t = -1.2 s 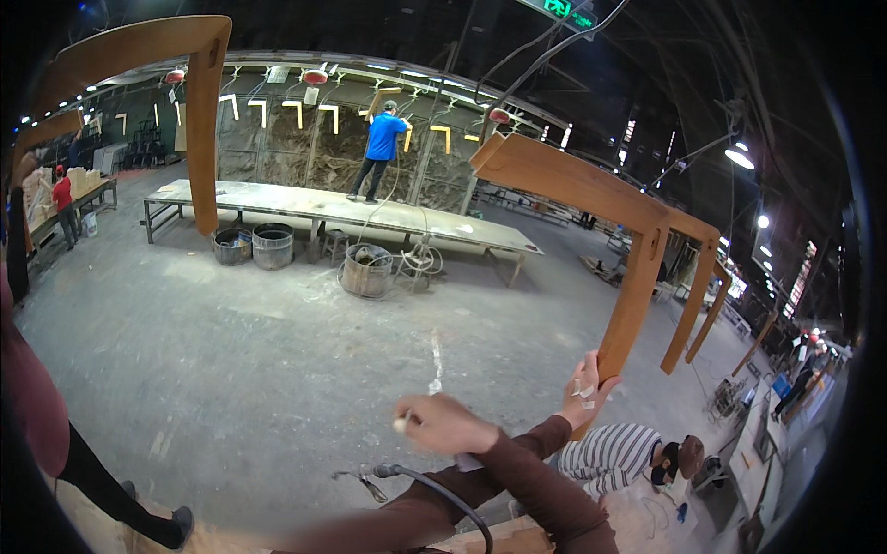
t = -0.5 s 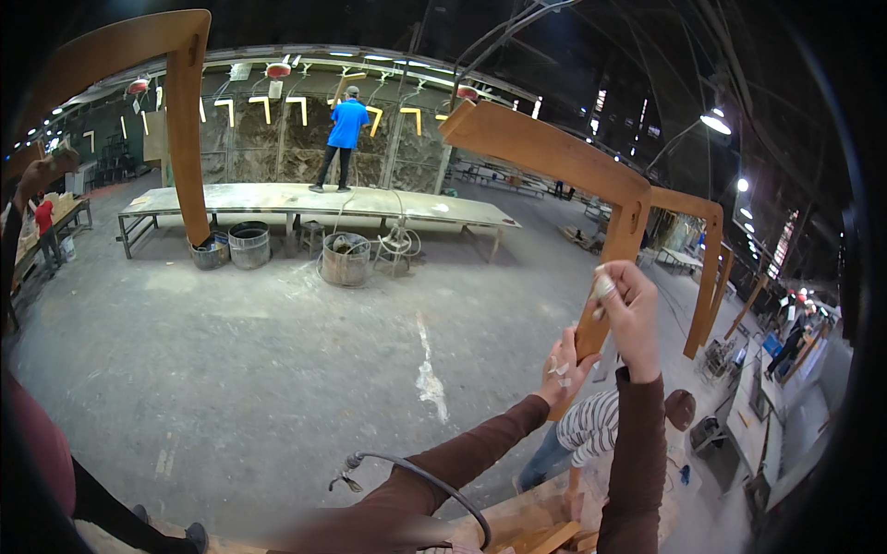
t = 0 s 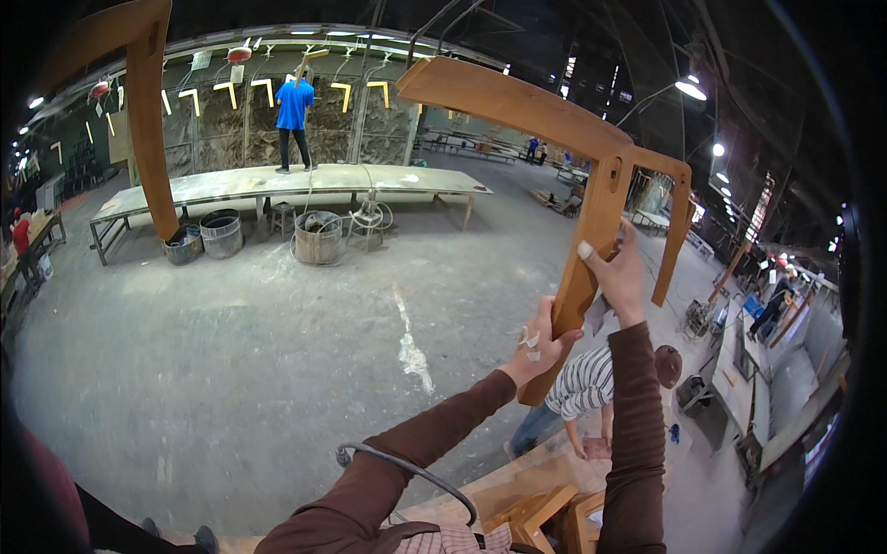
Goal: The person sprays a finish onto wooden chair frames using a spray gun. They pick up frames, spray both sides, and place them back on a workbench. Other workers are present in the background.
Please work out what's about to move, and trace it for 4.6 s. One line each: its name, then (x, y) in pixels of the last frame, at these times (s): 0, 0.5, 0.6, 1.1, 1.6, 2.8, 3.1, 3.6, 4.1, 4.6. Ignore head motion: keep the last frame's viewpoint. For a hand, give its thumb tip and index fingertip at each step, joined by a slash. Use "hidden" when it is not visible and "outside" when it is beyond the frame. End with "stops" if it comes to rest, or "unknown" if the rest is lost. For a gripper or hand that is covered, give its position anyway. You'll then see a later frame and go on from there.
L-shaped wooden chair frame piece: (607, 157) (653, 165) (658, 163) (725, 179) (633, 374) (506, 361) (479, 360) (481, 368) (502, 389) (542, 401)
left hand: (579, 332)/(557, 304) (444, 86)/(449, 92) (464, 81)/(471, 87) (414, 48)/(424, 50) (576, 363)/(569, 323) (525, 376)/(515, 359) (530, 380)/(522, 362) (539, 398)/(532, 382) (550, 407)/(545, 392) (506, 389)/(509, 376)
right hand: (590, 236)/(618, 219) (628, 260)/(654, 238) (636, 262)/(662, 239) (705, 268)/(732, 252) (599, 443)/(617, 429) (493, 398)/(498, 391) (492, 378)/(494, 370) (492, 373)/(496, 363) (514, 380)/(537, 356) (564, 441)/(586, 432)

